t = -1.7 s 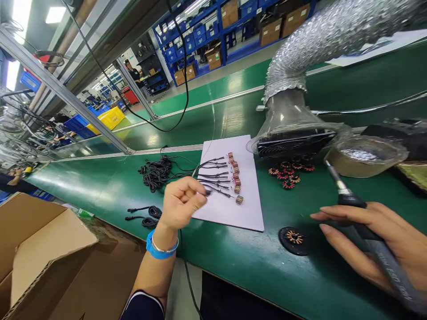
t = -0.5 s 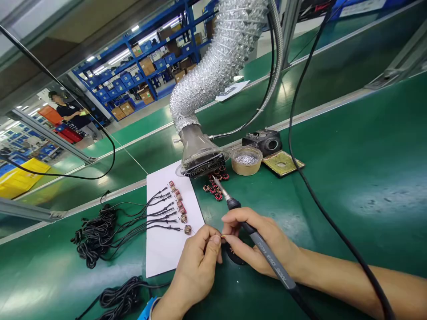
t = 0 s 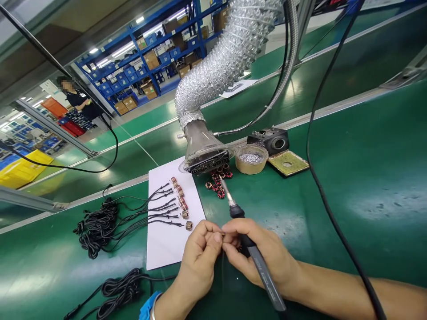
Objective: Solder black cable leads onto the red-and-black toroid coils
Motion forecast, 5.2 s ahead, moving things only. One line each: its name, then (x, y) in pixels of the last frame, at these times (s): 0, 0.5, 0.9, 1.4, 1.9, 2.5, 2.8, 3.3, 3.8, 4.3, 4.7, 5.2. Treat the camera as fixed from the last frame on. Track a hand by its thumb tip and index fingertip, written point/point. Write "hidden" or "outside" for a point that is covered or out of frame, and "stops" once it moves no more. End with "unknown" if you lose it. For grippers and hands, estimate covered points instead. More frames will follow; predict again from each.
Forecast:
soldering iron: (252, 249) (261, 242) (258, 245) (251, 256) (263, 253) (268, 254) (326, 279) (332, 268) (326, 272) (329, 299) (336, 294) (332, 289)
black cable: (219, 234) (223, 250) (222, 253) (218, 253) (215, 247) (219, 244) (223, 246) (225, 248) stops
thin silver solder wire: (143, 149) (145, 145) (142, 146) (141, 152) (129, 162) (137, 159) (141, 164) (145, 166) (146, 168) (147, 169) stops
left hand: (220, 231)/(222, 239) (232, 248)/(225, 256) (235, 256)/(226, 263) (228, 256)/(231, 262) (226, 244)/(228, 253) (224, 246)/(222, 250) (226, 246)/(226, 253) (228, 246)/(229, 254) (228, 245)/(230, 254) (230, 246)/(230, 254) (230, 247)/(229, 254) (230, 242)/(230, 253)
right hand: (231, 241)/(225, 233) (232, 249)/(230, 233) (235, 247)/(230, 240) (232, 247)/(215, 241) (238, 241)/(226, 242) (241, 238)/(227, 233) (281, 261)/(260, 236) (286, 257)/(276, 250) (283, 261)/(271, 254) (285, 281)/(266, 270) (293, 279)/(275, 268) (288, 272)/(271, 261)

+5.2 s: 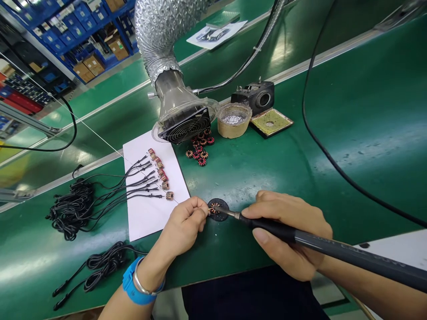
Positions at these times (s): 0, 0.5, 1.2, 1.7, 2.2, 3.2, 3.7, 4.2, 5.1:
soldering iron: (298, 236) (298, 233) (292, 234) (292, 223) (234, 224) (237, 224) (240, 218) (305, 220) (294, 228)
black cable: (204, 212) (203, 211) (204, 212) (202, 214) (195, 219) (195, 220) (198, 216) (203, 213) (205, 213)
thin silver solder wire: (107, 143) (110, 144) (109, 144) (107, 140) (102, 134) (103, 142) (103, 144) (103, 143) (108, 145)
left hand: (207, 207)/(207, 217) (205, 202)/(207, 215) (206, 204)/(207, 215) (206, 210)/(206, 220) (204, 218)/(204, 225) (209, 217)/(208, 225) (209, 215)/(209, 222) (205, 212)/(207, 217) (208, 211)/(209, 217)
right hand: (258, 227)/(243, 220) (258, 224)/(245, 218) (253, 226)/(242, 222) (250, 211)/(238, 197) (216, 215)/(200, 217) (220, 217)/(204, 217) (219, 211)/(209, 214) (262, 216)/(248, 206) (259, 226)/(243, 218)

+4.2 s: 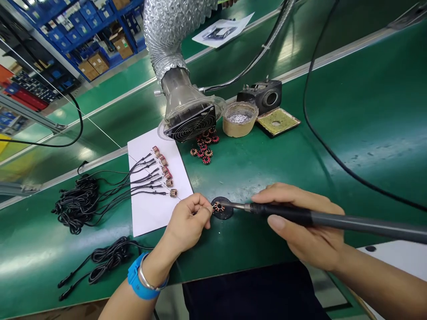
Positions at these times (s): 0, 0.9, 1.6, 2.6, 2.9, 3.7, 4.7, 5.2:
soldering iron: (314, 218) (302, 226) (322, 219) (240, 217) (238, 226) (316, 226) (307, 245) (308, 249)
left hand: (210, 210)/(211, 214) (212, 208)/(213, 215) (210, 211)/(211, 214) (212, 209)/(215, 217) (214, 214)/(214, 227) (208, 213)/(210, 217) stops
right hand: (269, 214)/(255, 204) (266, 223)/(249, 215) (276, 209)/(265, 194) (227, 212)/(205, 206) (224, 218)/(206, 219) (272, 217)/(259, 211) (267, 232)/(252, 222) (267, 235)/(251, 223)

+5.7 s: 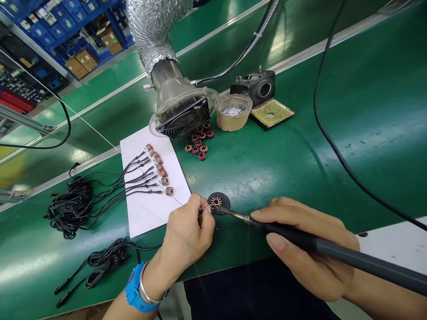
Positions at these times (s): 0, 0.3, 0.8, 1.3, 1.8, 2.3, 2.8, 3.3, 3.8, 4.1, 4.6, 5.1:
soldering iron: (316, 244) (315, 244) (312, 243) (316, 245) (318, 243) (276, 214) (240, 208) (238, 218) (246, 219) (246, 216) (246, 220) (322, 223)
black cable: (202, 212) (202, 212) (202, 212) (202, 212) (202, 211) (205, 208) (204, 207) (203, 206) (203, 206) (204, 208) (208, 207) (211, 205)
left hand: (206, 210)/(208, 215) (206, 211)/(208, 215) (205, 209)/(208, 214) (205, 210)/(208, 215) (206, 210)/(208, 216) (207, 203)/(208, 216) (204, 198)/(207, 216) (209, 203)/(211, 219) (210, 202)/(210, 215) (213, 204)/(212, 214) (219, 202)/(214, 212) (216, 198)/(213, 205)
right hand: (272, 232)/(255, 219) (269, 231)/(255, 220) (268, 230)/(251, 217) (271, 233)/(254, 220) (273, 229)/(254, 212) (239, 198)/(228, 197) (223, 203)/(209, 201) (220, 208)/(204, 208) (222, 206)/(212, 209) (226, 207)/(214, 207) (226, 208)/(215, 210) (277, 214)/(260, 198)

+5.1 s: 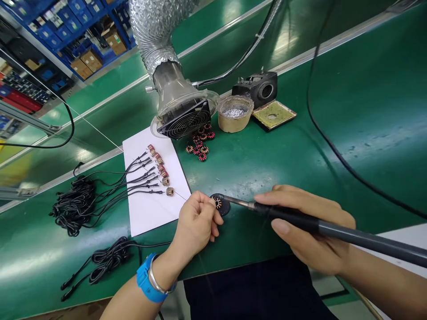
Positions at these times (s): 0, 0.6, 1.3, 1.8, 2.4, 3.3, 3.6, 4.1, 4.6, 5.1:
soldering iron: (319, 227) (317, 228) (321, 232) (325, 216) (263, 187) (249, 195) (254, 197) (260, 198) (261, 200) (256, 200)
black cable: (211, 206) (212, 205) (212, 206) (210, 205) (206, 215) (204, 209) stops
red-and-black toroid coil: (218, 204) (218, 204) (218, 204) (218, 204) (216, 203) (229, 199) (229, 199) (233, 200) (233, 204) (230, 203)
thin silver solder wire: (107, 138) (110, 138) (111, 138) (107, 137) (105, 133) (98, 117) (98, 117) (100, 113) (100, 109) (97, 117)
left hand: (216, 199)/(213, 206) (217, 199)/(213, 208) (216, 199)/(214, 208) (215, 199)/(214, 209) (216, 215)/(209, 210) (218, 207)/(218, 210) (219, 209)/(217, 212) (218, 208)/(215, 212) (216, 210)/(217, 212) (221, 209)/(214, 215)
right hand: (275, 217)/(258, 201) (275, 219)/(258, 209) (278, 224)/(261, 212) (278, 209)/(264, 197) (238, 180)/(231, 178) (233, 201)/(221, 187) (234, 202)/(224, 189) (238, 201)/(231, 189) (237, 203)/(232, 191) (234, 206)/(224, 189)

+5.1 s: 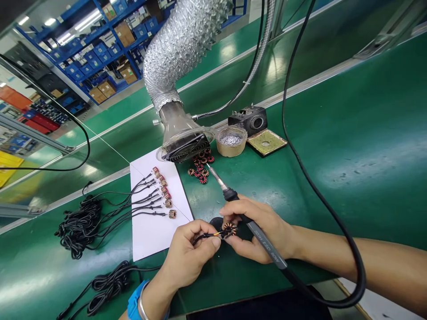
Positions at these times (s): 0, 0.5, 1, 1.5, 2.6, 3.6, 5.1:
soldering iron: (254, 228) (250, 220) (248, 226) (246, 223) (246, 225) (251, 228) (251, 221)
black cable: (207, 236) (205, 234) (212, 239) (210, 238) (211, 235) (214, 237) (215, 239)
thin silver solder wire: (115, 150) (112, 147) (117, 141) (117, 145) (115, 153) (113, 145) (113, 145)
right hand: (234, 233)/(222, 216) (233, 234)/(218, 215) (229, 233)/(218, 224) (232, 235)/(215, 219) (232, 238)/(215, 219) (232, 241)/(216, 221) (232, 234)/(215, 206)

